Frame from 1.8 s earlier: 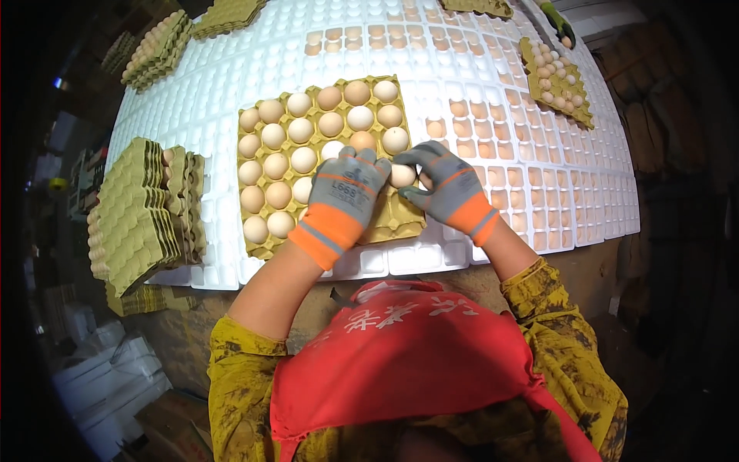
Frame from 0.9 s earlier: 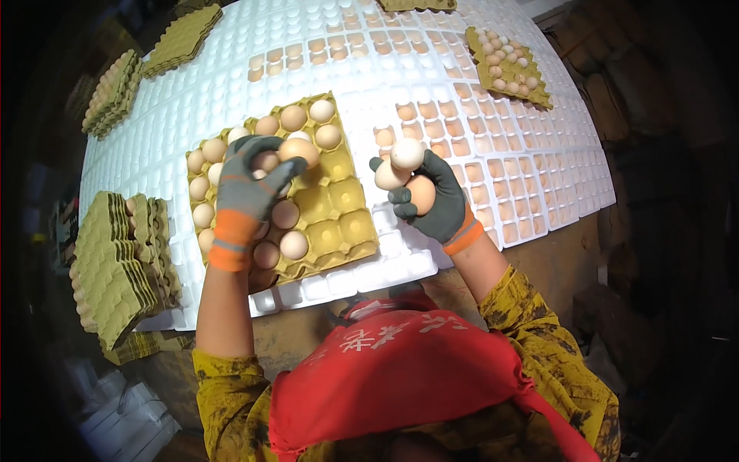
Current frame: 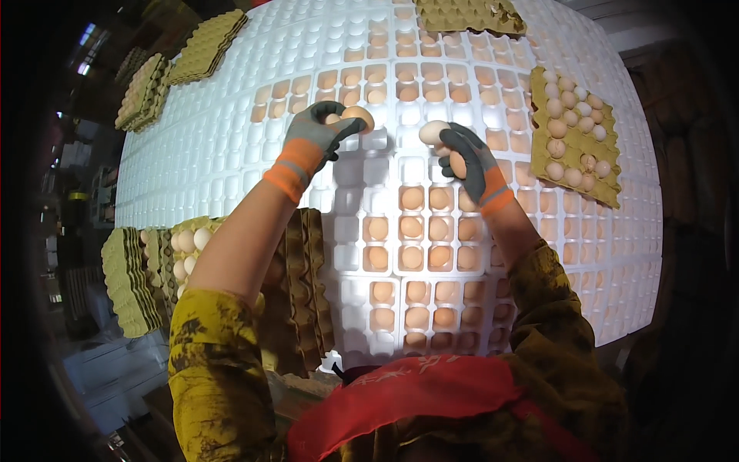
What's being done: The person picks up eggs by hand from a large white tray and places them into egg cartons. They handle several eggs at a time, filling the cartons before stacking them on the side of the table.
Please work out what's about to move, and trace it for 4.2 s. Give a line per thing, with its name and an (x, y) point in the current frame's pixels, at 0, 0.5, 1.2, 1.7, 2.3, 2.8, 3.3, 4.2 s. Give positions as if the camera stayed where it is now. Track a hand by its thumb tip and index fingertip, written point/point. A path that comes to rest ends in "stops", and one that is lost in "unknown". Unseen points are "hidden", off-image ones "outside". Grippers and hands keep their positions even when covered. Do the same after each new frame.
handful of three eggs: (349, 120) (356, 106) (363, 112) hidden hidden hidden hidden hidden
handful of three eggs: (446, 146) (447, 118) hidden hidden hidden hidden hidden hidden
handful of three eggs: hidden hidden hidden hidden hidden (196, 343) (212, 298) (206, 276)
handful of three eggs: hidden hidden hidden hidden hidden (244, 317) (310, 248) (381, 281)
left hand: (363, 121)/(347, 113) (363, 111)/(353, 102) (496, 135)/(512, 104) (431, 141)/(415, 113) (243, 369)/(224, 347) (190, 348)/(188, 322) (215, 305)/(212, 278) (185, 258)/(219, 260)
right hand: (448, 134)/(442, 129) (446, 98)/(442, 88) (505, 135)/(511, 119) (489, 116)/(500, 110) (281, 327)/(263, 306) (255, 332)/(236, 310) (310, 264)/(306, 229) (408, 254)/(358, 246)

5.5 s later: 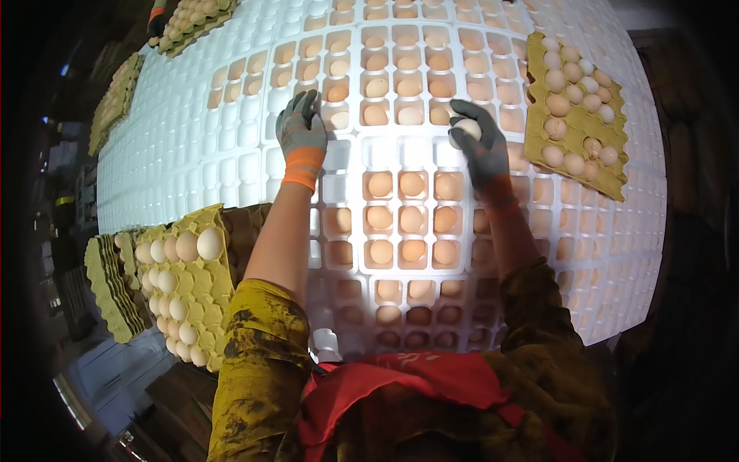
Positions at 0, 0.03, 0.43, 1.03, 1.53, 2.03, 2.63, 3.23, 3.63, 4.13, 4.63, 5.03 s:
handful of three eggs: hidden hidden hidden (143, 280) (150, 275) (128, 316) (140, 327) (312, 168) (301, 159) stops
handful of three eggs: hidden hidden hidden (211, 228) (181, 236) (173, 232) (291, 299) (419, 220) (390, 153) (431, 159) hidden hidden
left hand: (311, 109)/(304, 92) (312, 111)/(302, 95) (373, 102)/(355, 65) (158, 262)/(156, 233) (185, 279)/(180, 255) (136, 295)/(139, 272) (141, 305)/(157, 293) (328, 155)/(320, 151) (324, 151)/(309, 139) (276, 147)/(263, 134) (349, 194)/(324, 152) (134, 323)/(131, 302)
right hand: (455, 134)/(456, 107) (448, 142)/(443, 115) (381, 154)/(378, 129) (209, 238)/(205, 199) (176, 243)/(175, 215) (180, 253)/(172, 216) (302, 287)/(274, 265) (423, 219)/(417, 198) (381, 165)/(386, 136) (434, 148)/(430, 127) (275, 125)/(269, 105) (299, 198)/(296, 171)

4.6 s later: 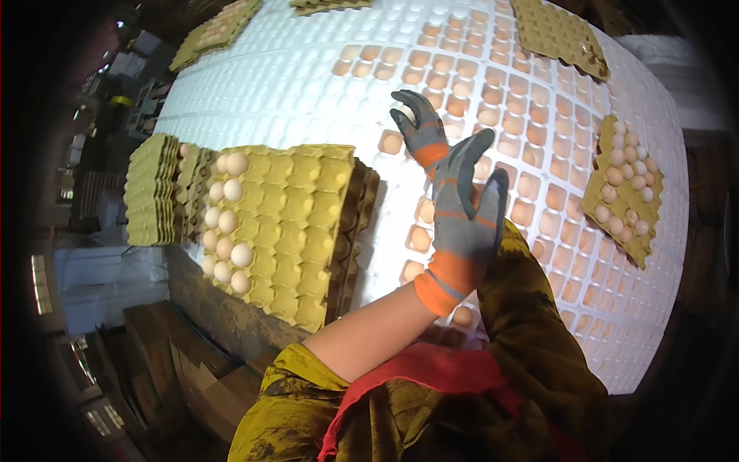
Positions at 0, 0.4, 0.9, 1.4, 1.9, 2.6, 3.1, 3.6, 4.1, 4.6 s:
stack of filled cardboard egg trays: (356, 231) (356, 231) (315, 216) (304, 224) (347, 247) (505, 269) stops
handful of three eggs: hidden hidden hidden hidden hidden (453, 329) (445, 330) (469, 337) (462, 277) (335, 230)
handful of three eggs: hidden hidden hidden hidden hidden (504, 328) (499, 350) (524, 332) (499, 308) (393, 346)
left hand: (491, 175)/(477, 142) (182, 221)/(187, 202) unknown
right hand: (405, 111)/(403, 94) (400, 179)/(402, 157) (376, 227)/(373, 212) (362, 230)/(339, 223) (441, 275)/(417, 251) (607, 330)/(604, 313) (491, 389)/(502, 366) (514, 356)/(523, 336) (485, 346)/(498, 318) (371, 361)/(371, 317)

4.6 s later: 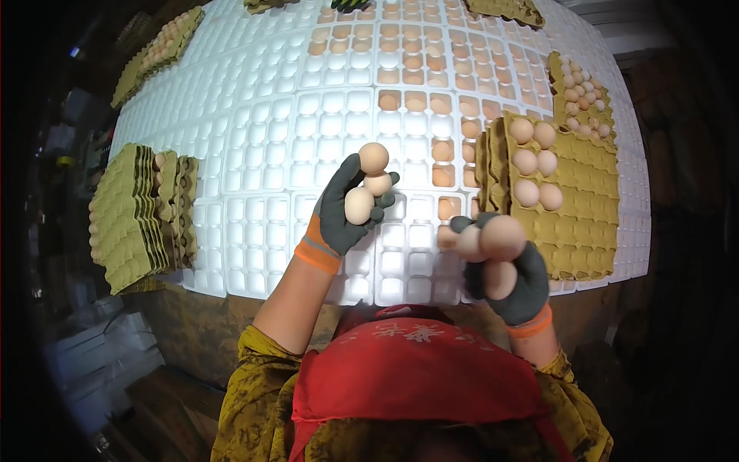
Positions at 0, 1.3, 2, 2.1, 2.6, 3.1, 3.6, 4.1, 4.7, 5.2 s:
handful of three eggs: (369, 182) (332, 122) stops
handful of three eggs: (493, 249) (419, 128) stops
handful of brown eggs: hidden hidden (527, 194) (519, 182) (514, 152) (433, 188) (429, 172) (512, 127) (345, 198) (341, 149)
handful of pale eggs: hidden hidden (561, 205) (571, 205) (569, 172) (634, 152) (618, 116) (615, 144) (412, 207) (388, 146)
left hand: (351, 157)/(384, 164) (327, 130)/(329, 116) (520, 215)/(539, 186) (516, 206)/(533, 180) (522, 166)/(522, 135) (435, 168)/(446, 150) (435, 160)/(433, 140) (510, 144)/(508, 120) (330, 179)/(353, 187) (357, 163)/(348, 144)
right hand: (498, 257)/(471, 224) (415, 137)/(420, 125) (553, 212)/(554, 185) (552, 207)/(559, 176) (547, 173)/(549, 151) (623, 149)/(626, 138) (603, 106)/(604, 99) (592, 150)/(585, 119) (418, 202)/(418, 188) (392, 149)/(400, 131)

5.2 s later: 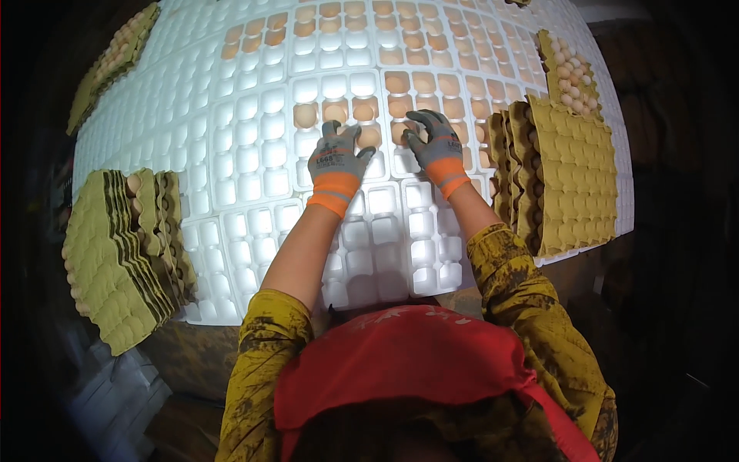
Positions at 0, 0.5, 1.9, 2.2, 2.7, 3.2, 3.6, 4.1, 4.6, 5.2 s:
yellow cardboard egg tray: (574, 176) (574, 176) (571, 171) (471, 133) (79, 311) (85, 305) (97, 248) (98, 262) stops
handful of brown eggs: (350, 137) (315, 140) (341, 137) stops
handful of pale eggs: (412, 133) (426, 120) (426, 120) hidden hidden hidden hidden hidden hidden hidden
handful of three eggs: hidden hidden hidden hidden hidden hidden hidden (551, 246) (551, 236) (526, 205)
handful of three eggs: hidden hidden hidden hidden hidden hidden hidden (569, 248) (576, 240) (601, 217)
left hand: (370, 152)/(356, 131) (305, 132)/(290, 117) (546, 192)/(523, 168) (341, 221)/(325, 192) (112, 353)/(114, 353) (102, 321)/(72, 331) (96, 260)/(83, 251) (485, 262)/(499, 239) (547, 237)/(544, 216) (530, 197)/(526, 165)
right hand: (407, 134)/(413, 115) (424, 152)/(425, 128) (619, 212)/(619, 202) (620, 191)/(617, 145) (290, 293)/(263, 251) (343, 282)/(335, 251) (359, 310)/(350, 277) (526, 284)/(531, 256) (575, 251)/(573, 227) (602, 222)/(602, 198)

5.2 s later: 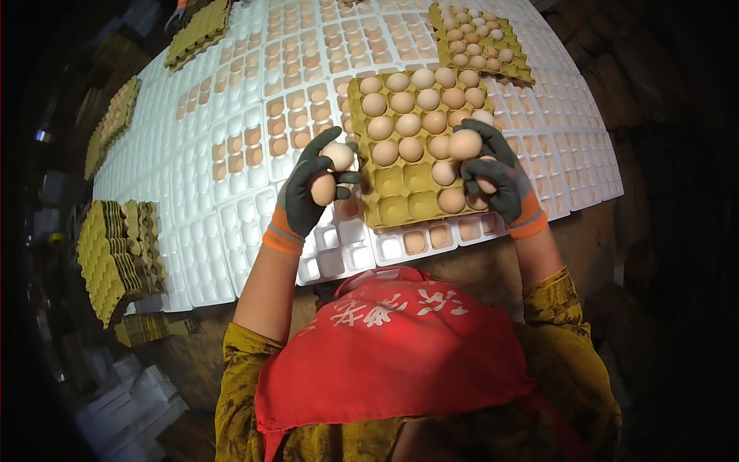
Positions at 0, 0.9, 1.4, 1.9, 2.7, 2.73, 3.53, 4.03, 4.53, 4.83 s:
handful of three eggs: (330, 171) (246, 225) (250, 181) (238, 183) stops
handful of three eggs: (473, 159) (306, 187) (289, 166) (325, 176) (332, 187) stops
handful of three eggs: hidden hidden hidden hidden (450, 197) (452, 197) (433, 161) (436, 121) (228, 211) (240, 210)
handful of three eggs: hidden hidden hidden hidden (476, 198) (476, 197) (523, 157) (474, 137) (453, 140) (277, 202)
left hand: (329, 161)/(340, 135) (234, 209)/(258, 208) (263, 188)/(256, 169) (222, 189)/(221, 174) (423, 217)/(429, 177) (432, 222)/(442, 182) (432, 163)/(431, 145) (445, 149)/(442, 140) (244, 209)/(234, 202) (254, 216)/(243, 199)
right hand: (474, 164)/(466, 135) (317, 174)/(305, 176) (296, 176)/(297, 155) (330, 180)/(328, 160) (481, 213)/(475, 186) (482, 213)/(476, 187) (516, 162)/(509, 133) (479, 159)/(471, 132) (440, 157)/(448, 127) (280, 213)/(279, 193)

